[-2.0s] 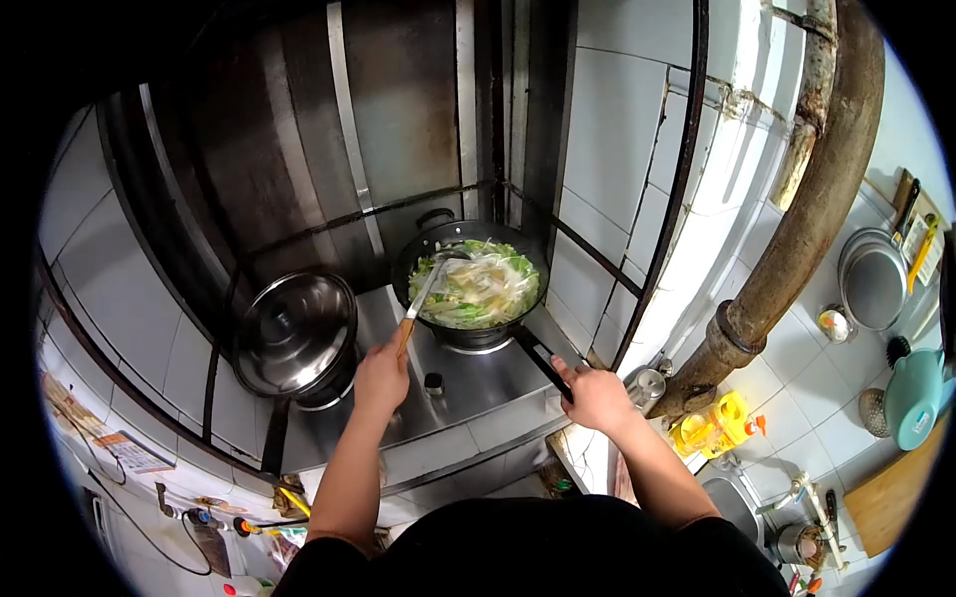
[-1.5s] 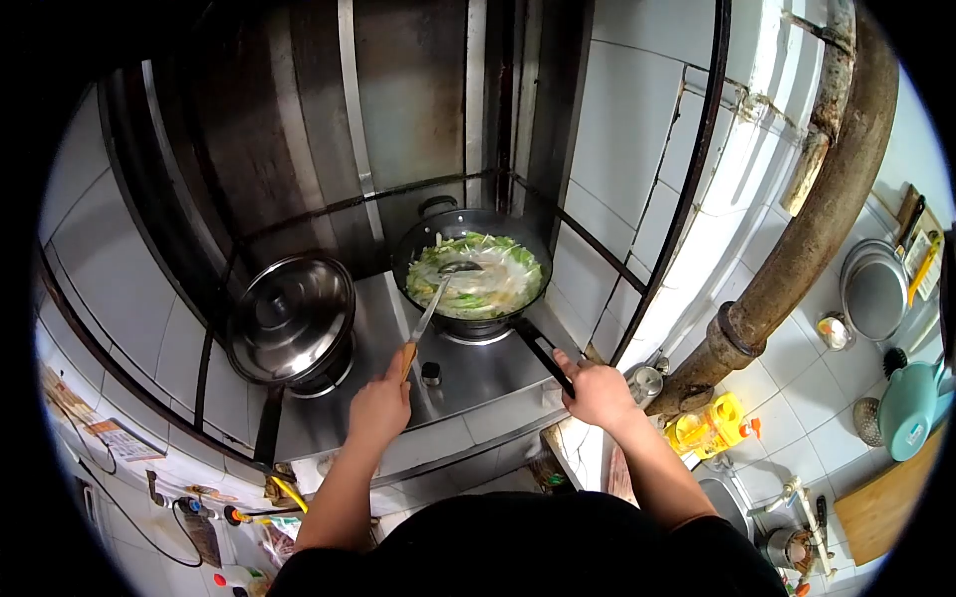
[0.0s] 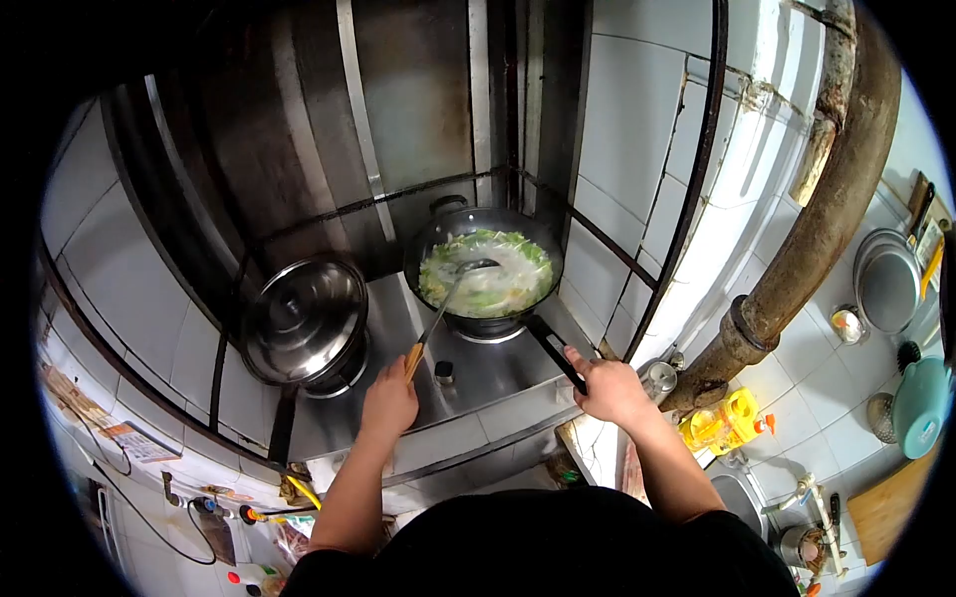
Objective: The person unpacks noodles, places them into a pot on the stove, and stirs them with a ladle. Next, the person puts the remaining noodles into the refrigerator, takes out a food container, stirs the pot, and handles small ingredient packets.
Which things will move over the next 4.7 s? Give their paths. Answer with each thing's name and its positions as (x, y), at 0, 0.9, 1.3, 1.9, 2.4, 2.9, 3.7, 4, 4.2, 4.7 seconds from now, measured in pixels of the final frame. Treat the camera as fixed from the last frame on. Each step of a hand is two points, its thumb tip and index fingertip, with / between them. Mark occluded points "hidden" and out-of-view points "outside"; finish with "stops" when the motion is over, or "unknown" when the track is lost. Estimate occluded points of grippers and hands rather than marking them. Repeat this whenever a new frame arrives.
metal ladle with wooden handle: (439, 312) (467, 274) (461, 294) (436, 315) (448, 280) (424, 278) (457, 305) (435, 320) (453, 318) (460, 279)
left hand: (410, 384)/(399, 352) (457, 295)/(468, 274) (397, 339)/(432, 310) (389, 366)/(406, 332) (412, 341)/(420, 307) (411, 323)/(411, 318) (409, 364)/(418, 335) (381, 384)/(400, 348) (414, 383)/(426, 346) (429, 343)/(435, 307)

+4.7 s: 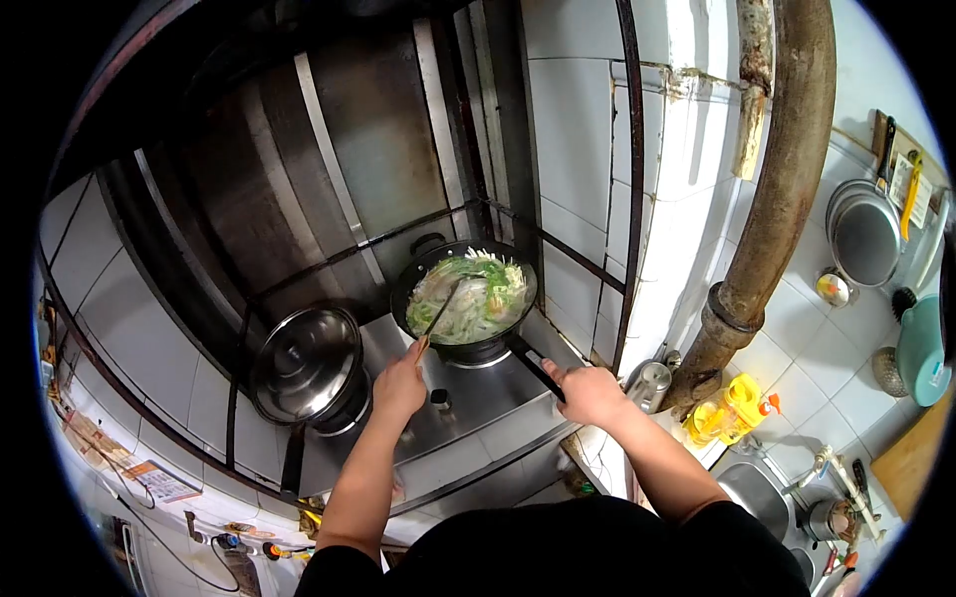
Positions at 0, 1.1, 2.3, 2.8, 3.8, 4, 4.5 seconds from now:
metal ladle with wooden handle: (442, 310) (423, 345) (431, 340) (431, 340) (431, 340) (431, 340) hidden
plastic bag of noodles with red print: (669, 430) (669, 430) (669, 430) (686, 446) (739, 489) (779, 539) hidden
left hand: (416, 372)/(418, 339) (383, 408)/(399, 372) (625, 496)/(635, 482) (651, 470)/(639, 461) (679, 510)/(707, 477) (707, 542)/(724, 527) unknown
right hand: (568, 400)/(550, 362) (563, 403)/(551, 362) (680, 478)/(699, 469) (668, 463)/(664, 465) (689, 511)/(698, 507) (719, 544)/(727, 541) unknown

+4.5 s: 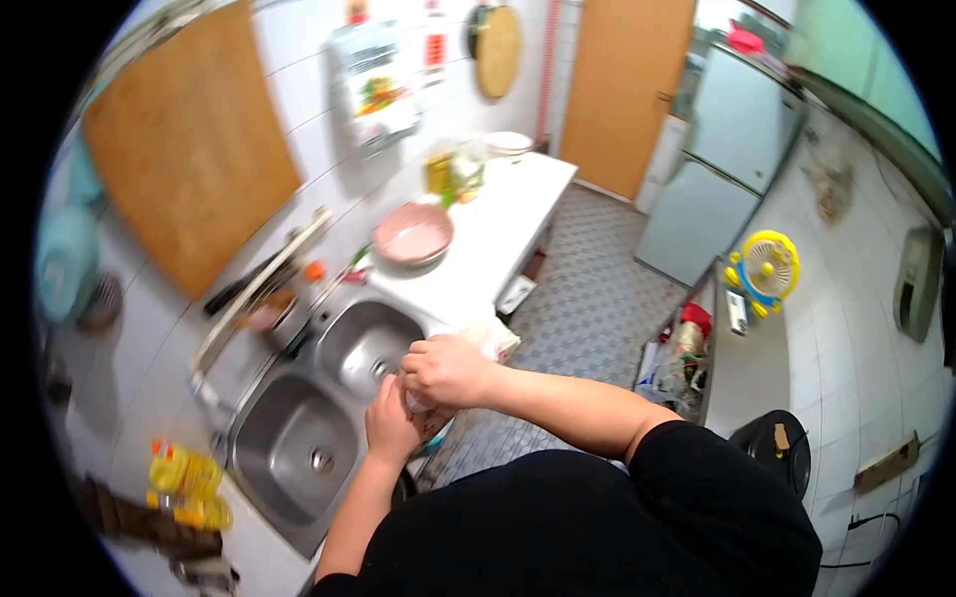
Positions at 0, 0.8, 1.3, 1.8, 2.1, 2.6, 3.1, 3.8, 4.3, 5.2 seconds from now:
plastic bag of noodles with red print: (460, 366) (657, 221) (664, 157) (657, 128) (658, 115) (678, 111) (711, 116) (719, 110) (729, 88) (724, 81)
pale blue upper refrigerator door: (742, 119) (742, 119) (742, 119) (742, 119) (744, 120) (753, 131) (800, 185) (799, 173) stops
left hand: (425, 398)/(414, 388) (630, 224)/(633, 224) (646, 162)/(647, 164) (642, 126)/(642, 127) (645, 114)/(645, 114) (667, 112)/(668, 113) (702, 115)/(704, 117) (713, 111)/(715, 112) (724, 78)/(725, 77) (730, 102)/(732, 92)
right hand: (418, 392)/(425, 384) (652, 223)/(654, 211) (672, 158)/(675, 153) (691, 126)/(699, 127) (689, 128)/(695, 130) (706, 142)/(710, 145) (749, 189)/(751, 199) (714, 125)/(719, 132) (734, 96)/(736, 99) (741, 99)/(733, 99)

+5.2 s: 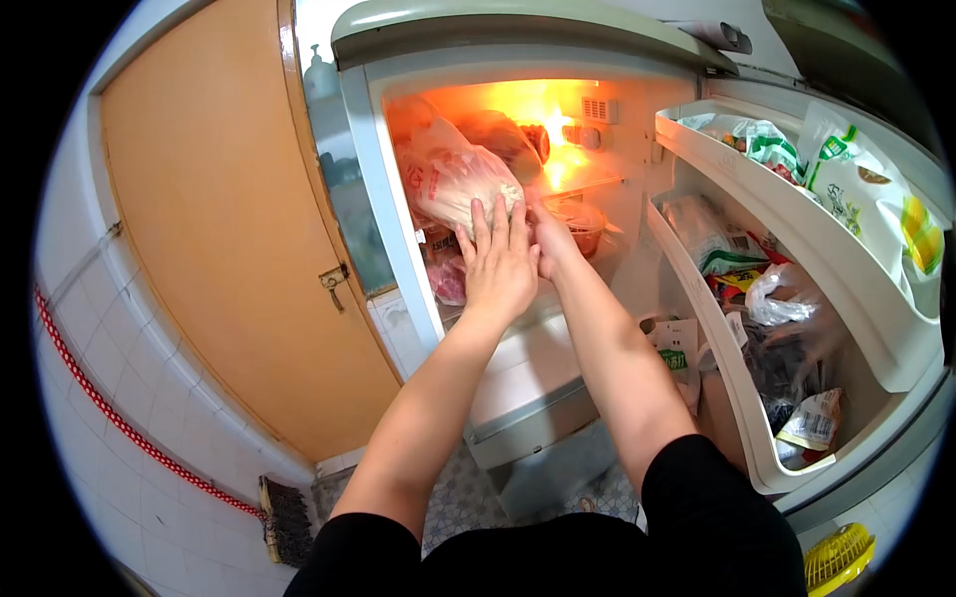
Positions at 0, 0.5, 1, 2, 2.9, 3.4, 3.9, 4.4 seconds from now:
plastic bag of noodles with red print: (456, 176) (457, 159) (473, 165) (468, 171) stops
pale blue upper refrigerator door: (799, 306) (799, 306) (799, 306) (799, 306) (799, 306) (799, 306) (799, 306) (791, 333)
round clear lidded food container: (578, 228) (578, 228) (578, 228) (568, 229) (557, 262) (529, 388) (503, 502) (456, 553)
left hand: (530, 249)/(515, 203) (520, 215)/(518, 178) (550, 246)/(546, 203) (531, 357)/(528, 336) (501, 259)/(494, 267) (477, 368)/(529, 366) (462, 468)/(519, 460) (420, 507)/(477, 497)
right hand: (535, 192)/(505, 205) (537, 198)/(526, 197) (583, 252)/(578, 246) (596, 218)/(589, 215) (599, 246)/(590, 241) (587, 358)/(569, 353) (631, 494)/(634, 456) (816, 523)/(818, 496)

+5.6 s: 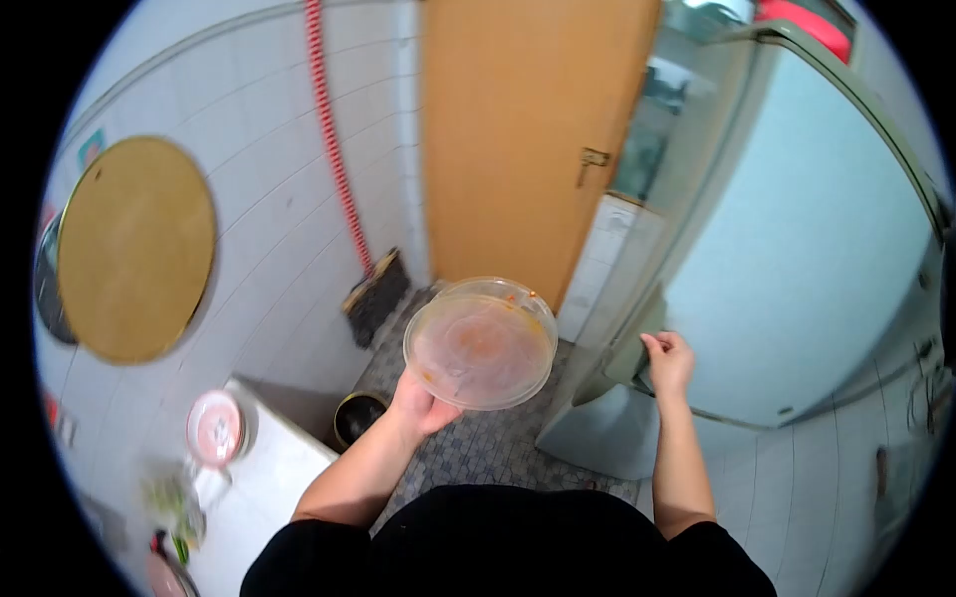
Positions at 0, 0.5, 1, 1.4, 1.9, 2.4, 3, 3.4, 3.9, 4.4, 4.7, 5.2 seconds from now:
pale blue upper refrigerator door: (799, 254) (776, 268) (771, 276) (708, 377) (708, 377) (708, 377) (803, 268) (807, 282) (851, 475) (849, 496) (857, 482) (857, 482)
round clear lidded food container: (480, 343) (354, 437) (263, 504) (260, 491) (256, 486) (263, 484) (269, 473) (269, 473) hidden hidden hidden hidden
left hand: (438, 338)/(476, 333) (308, 442)/(351, 422) (231, 503)/(262, 488) (234, 494)/(264, 476) (230, 494)/(249, 475) (238, 500)/(252, 490) (402, 443)/(412, 444) (608, 356)/(616, 336) (664, 494)/(707, 487) (755, 314)/(774, 283) (773, 223)/(777, 179) (787, 213)/(794, 188)
right hand: (643, 337)/(656, 340) (648, 322)/(659, 326) (637, 323)/(661, 311) (510, 372)/(538, 341) (277, 463)/(269, 466) (283, 462)/(286, 461) (627, 335)/(653, 325) (620, 415)/(653, 390) (655, 537)/(699, 564) outside (771, 293)/(795, 275) (786, 217)/(801, 209)

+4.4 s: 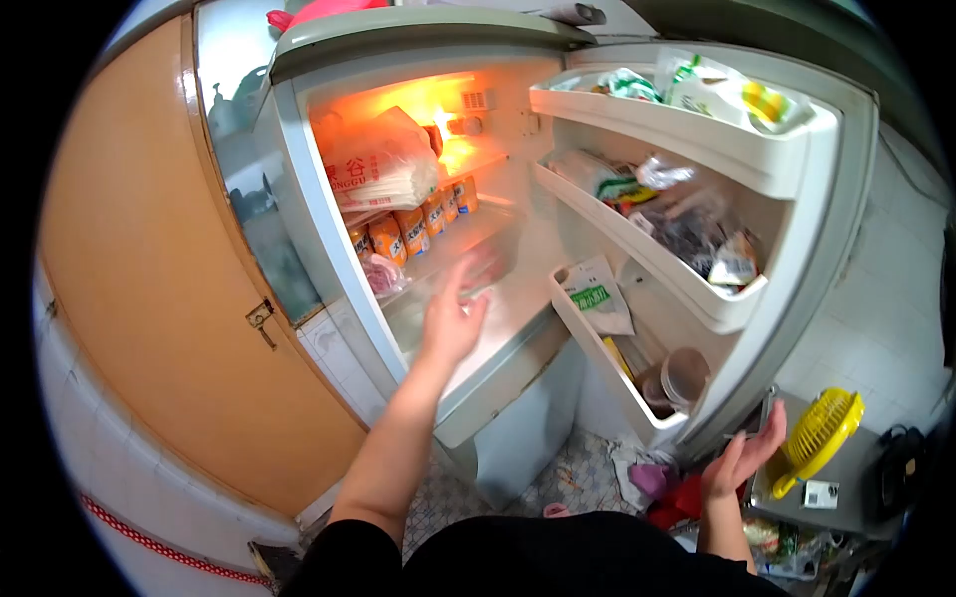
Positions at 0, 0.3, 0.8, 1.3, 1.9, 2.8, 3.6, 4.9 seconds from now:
pale blue upper refrigerator door: (702, 246) (692, 233) (692, 233) (692, 233) (692, 233) (652, 249) (462, 207) (844, 264)
left hand: (488, 296)/(473, 257) (421, 211)/(390, 176) (423, 186)/(410, 161) (431, 200)/(419, 174) (461, 235)/(448, 199) (548, 444)/(556, 410) (431, 403)/(412, 362) (843, 495)/(860, 475)
right hand: (745, 433)/(772, 405) (479, 264)/(480, 227) (425, 188)/(431, 166) (435, 190)/(445, 159) (591, 341)/(597, 298) (644, 452)/(652, 430) (438, 402)/(436, 386) (855, 497)/(865, 479)

